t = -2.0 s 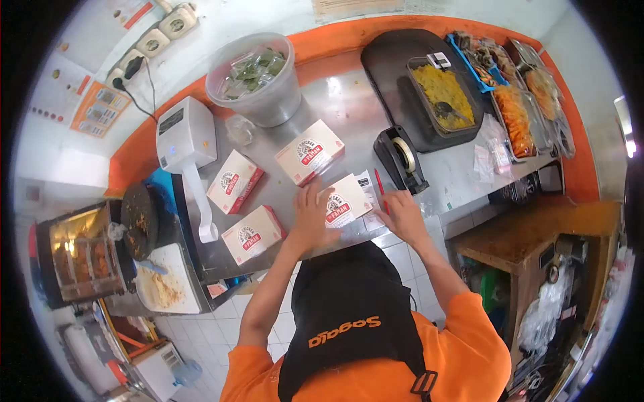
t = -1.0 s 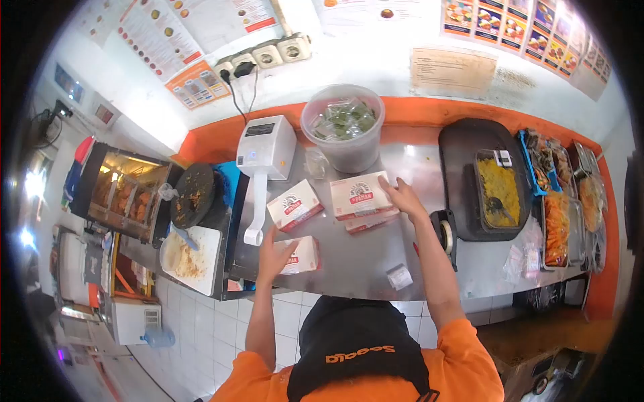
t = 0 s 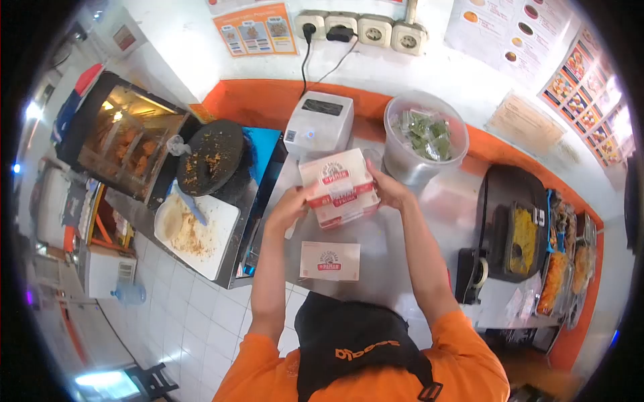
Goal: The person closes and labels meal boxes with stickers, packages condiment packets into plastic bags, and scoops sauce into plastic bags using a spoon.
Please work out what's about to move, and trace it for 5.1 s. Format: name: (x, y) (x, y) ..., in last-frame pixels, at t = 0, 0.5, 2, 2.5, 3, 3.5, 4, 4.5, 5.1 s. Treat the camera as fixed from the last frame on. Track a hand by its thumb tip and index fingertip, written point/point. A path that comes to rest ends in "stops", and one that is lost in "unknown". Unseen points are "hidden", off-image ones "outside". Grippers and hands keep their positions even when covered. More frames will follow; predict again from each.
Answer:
white and red meal box: (335, 176) (336, 179) outside outside outside stops
white and red meal box: (342, 199) (331, 210) (490, 399) outside outside stops
white and red meal box: (347, 214) (342, 219) hidden outside outside stops
white and red meal box: (330, 261) (330, 261) hidden outside outside stops
short printed receipt slip: (432, 295) (432, 295) (432, 295) (432, 295) (432, 295) (433, 299) (505, 380) (484, 396) (480, 401)
left hand: (317, 182)/(319, 186) (316, 179)/(328, 178) (471, 397)/(476, 390) outside outside/(489, 396) (339, 299)/(336, 290) (354, 305)/(354, 293) (382, 321)/(381, 315) (364, 327)/(362, 319)
right hand: (362, 168)/(358, 181) (373, 179)/(362, 185) outside/(481, 394) outside outside (436, 306)/(442, 304) (506, 384)/(507, 381) outside (417, 387)/(410, 384)

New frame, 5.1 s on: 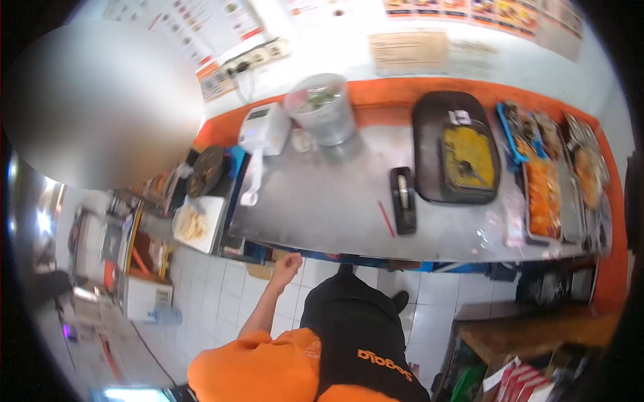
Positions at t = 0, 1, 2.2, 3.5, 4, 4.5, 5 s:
long white printer paper strip: (253, 179) (285, 170) (380, 244) hidden hidden hidden hidden
small clear plastic bag: hidden hidden hidden hidden (505, 207) (502, 218) (500, 225)
left hand: (297, 261)/(297, 256) (262, 155)/(269, 156) (377, 256)/(392, 232) (417, 254)/(424, 233) (386, 181)/(395, 172) (572, 190)/(555, 151) (508, 234)/(500, 218)
right hand: (414, 362)/(408, 360) (355, 314)/(354, 317) (375, 244)/(391, 229) (430, 294)/(430, 293) (544, 233)/(552, 223) (535, 197)/(516, 189) (574, 176)/(570, 176)

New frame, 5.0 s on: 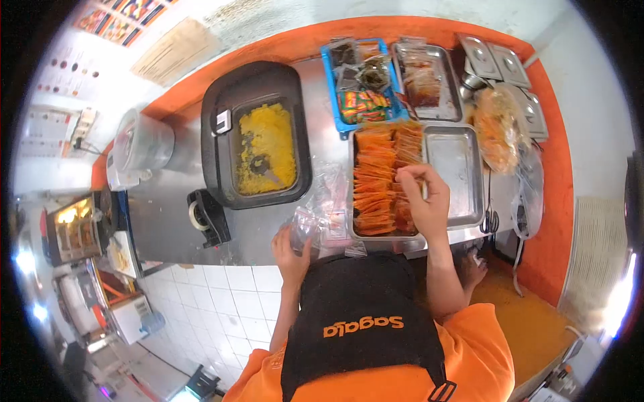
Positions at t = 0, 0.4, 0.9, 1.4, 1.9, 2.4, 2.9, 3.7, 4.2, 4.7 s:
small clear plastic bag: (305, 227) (302, 223) (280, 233) (280, 235) (276, 256) (258, 255) hidden hidden hidden hidden
brown sauce packet: (404, 106) (404, 106) (404, 106) (412, 106) (444, 93) hidden hidden hidden hidden hidden
bunch of dark green condiment packets: (374, 76) (374, 76) (374, 76) (374, 76) (374, 76) (376, 72) (302, 216) (271, 210) (321, 164) (303, 187)
left hand: (311, 241)/(293, 227) (300, 230)/(293, 227) (274, 232)/(271, 232) (268, 235)/(256, 225) (271, 256)/(262, 248) (259, 262)/(249, 254) (299, 205)/(303, 199) (272, 215)/(269, 199) (303, 178)/(313, 162) (283, 187)/(292, 173)
right hand: (403, 176)/(399, 173) (314, 216)/(312, 208) (319, 200)/(317, 192) (414, 111)/(421, 107) (442, 92)/(453, 90) (371, 69)/(376, 63) (305, 194)/(307, 196) (373, 77)/(384, 55) (309, 160)/(299, 132) (319, 172)/(329, 147)

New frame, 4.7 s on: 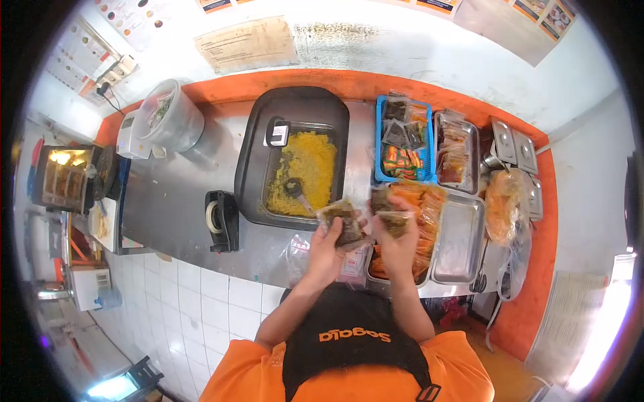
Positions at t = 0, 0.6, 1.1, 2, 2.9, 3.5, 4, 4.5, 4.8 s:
bunch of dark green condiment packets: (347, 223) (348, 234) (353, 240) (340, 246) (333, 231) (306, 234) (338, 221) (342, 224) (360, 204)
left hand: (337, 219)/(346, 209) (325, 234)/(334, 222) (328, 239)/(339, 227) (321, 239)/(335, 232) (334, 239)/(339, 225) (298, 230)/(311, 222) (333, 220)/(340, 214) (352, 233)/(351, 218) (358, 219)/(344, 190)
right hand: (377, 217)/(391, 197) (351, 242)/(356, 226) (356, 247)/(362, 236) (338, 254)/(359, 239) (338, 228)/(359, 208) (420, 136)/(424, 137) (353, 235)/(359, 225) (341, 256)/(369, 204) (370, 216)/(367, 193)

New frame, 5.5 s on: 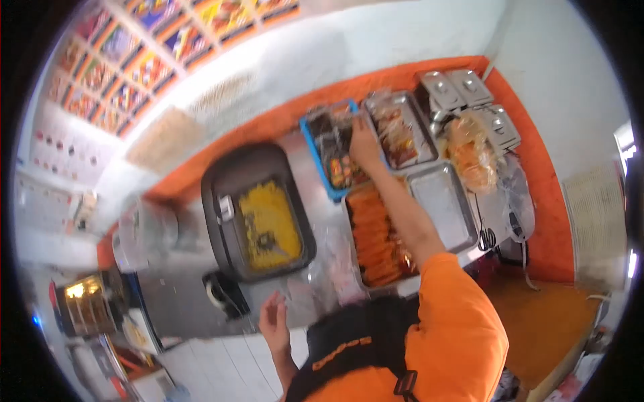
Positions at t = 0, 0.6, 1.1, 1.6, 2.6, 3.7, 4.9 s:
small clear plastic bag: (300, 294) (308, 287) (301, 297) (318, 280) stops
translucent plastic bag with dark contents: (516, 201) (516, 201) (516, 201) (520, 197) (524, 195) (546, 123) (546, 123)
clear bag of orange packets: (472, 153) (472, 153) (472, 153) (472, 153) (472, 153) (483, 145) (496, 194)
left hand: (281, 306)/(274, 295) (309, 300)/(292, 285) (296, 299)/(292, 295) (323, 288)/(303, 276) (318, 289)/(301, 280) (323, 292)/(302, 283) (332, 288)/(308, 282)
right hand: (355, 132)/(355, 122) (344, 305)/(342, 289) (404, 269)/(405, 251) (511, 228)/(513, 226) (529, 198)/(531, 189) (506, 156)/(506, 149) (484, 132)/(482, 119)

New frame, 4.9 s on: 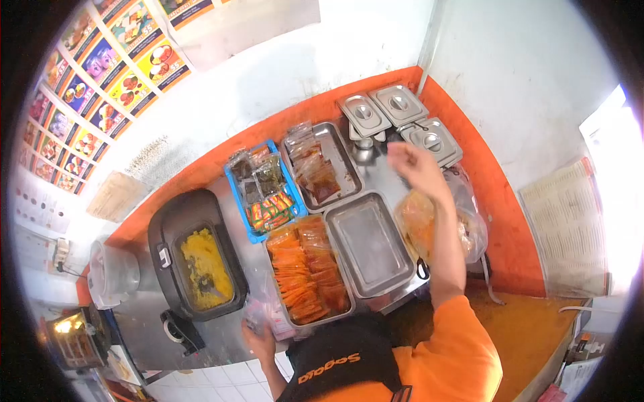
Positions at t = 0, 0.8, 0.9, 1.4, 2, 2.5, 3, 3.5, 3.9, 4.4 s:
small clear plastic bag: (256, 320) hidden hidden hidden hidden hidden (257, 368) (267, 328) (280, 319) (279, 327)
steel pan lid: (433, 142) (430, 143) (427, 142) (458, 120) (395, 103) stops
small steel sauce pan: (431, 151) (431, 151) (431, 151) (431, 151) (431, 151) (431, 150) (468, 149) (472, 170) (400, 243) (387, 257)
left hand: (267, 325)/(244, 319) (256, 339)/(244, 338) (256, 338)/(244, 337) (252, 328)/(243, 327) (251, 324)/(244, 324) (254, 328)/(249, 329) (258, 364)/(253, 363) (271, 324)/(268, 318) (291, 321)/(282, 312) (290, 325)/(281, 318)
right hand: (393, 162)/(393, 146) (438, 143)/(446, 141) (431, 142)/(440, 141) (458, 120)/(465, 120) (399, 100)/(410, 101) (449, 150)/(452, 144) (487, 150)/(484, 140) (497, 173)/(497, 166) (427, 241)/(431, 234) (408, 261)/(410, 252)

